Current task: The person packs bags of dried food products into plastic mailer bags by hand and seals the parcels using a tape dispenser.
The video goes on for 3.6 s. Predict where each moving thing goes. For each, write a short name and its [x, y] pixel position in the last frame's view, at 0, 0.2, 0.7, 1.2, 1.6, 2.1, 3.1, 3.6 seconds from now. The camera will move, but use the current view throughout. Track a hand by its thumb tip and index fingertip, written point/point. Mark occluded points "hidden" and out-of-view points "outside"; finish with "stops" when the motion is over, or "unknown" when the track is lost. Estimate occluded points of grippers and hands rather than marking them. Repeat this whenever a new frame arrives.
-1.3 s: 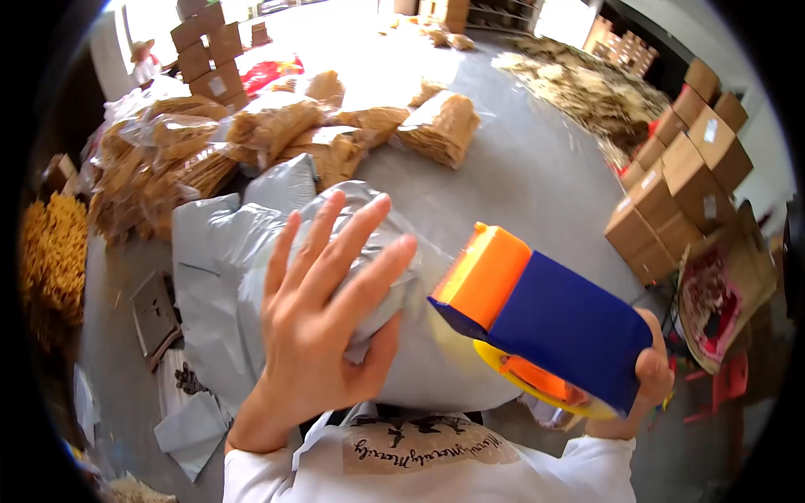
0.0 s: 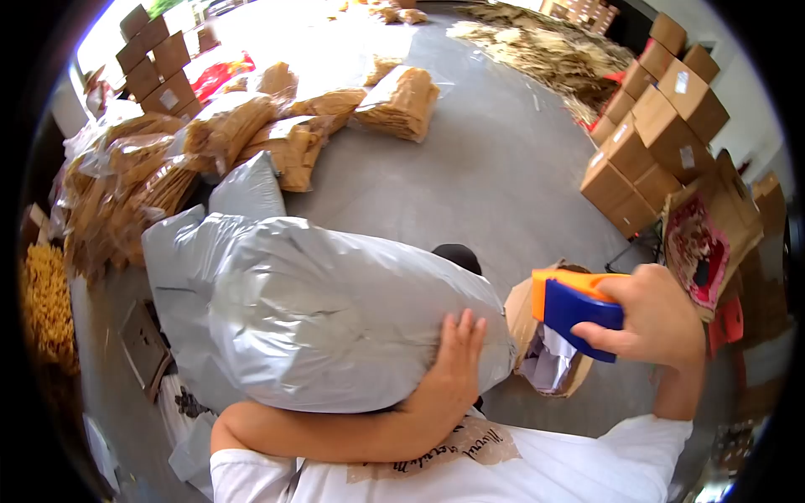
blue and orange tape dispenser: [576, 309] [539, 272] [498, 192] [557, 170] [453, 173] [414, 118] [434, 265] [378, 303]
filled gray plastic mailer bag: [352, 314] [343, 316] [347, 293] [330, 262] [267, 298] [267, 298] [339, 279] [330, 278]
left hand: [462, 374]/[465, 335] [436, 435]/[441, 417] [213, 280]/[245, 257] [268, 142]/[283, 105] [259, 176]/[288, 217] [226, 120]/[258, 142] [270, 281]/[282, 272] [253, 299]/[237, 257]
right hand: [586, 330]/[601, 299] [592, 283]/[571, 277] [569, 166]/[523, 196] [643, 144]/[595, 138] [562, 145]/[514, 121] [536, 50]/[481, 56] [478, 254]/[468, 255] [402, 315]/[415, 295]

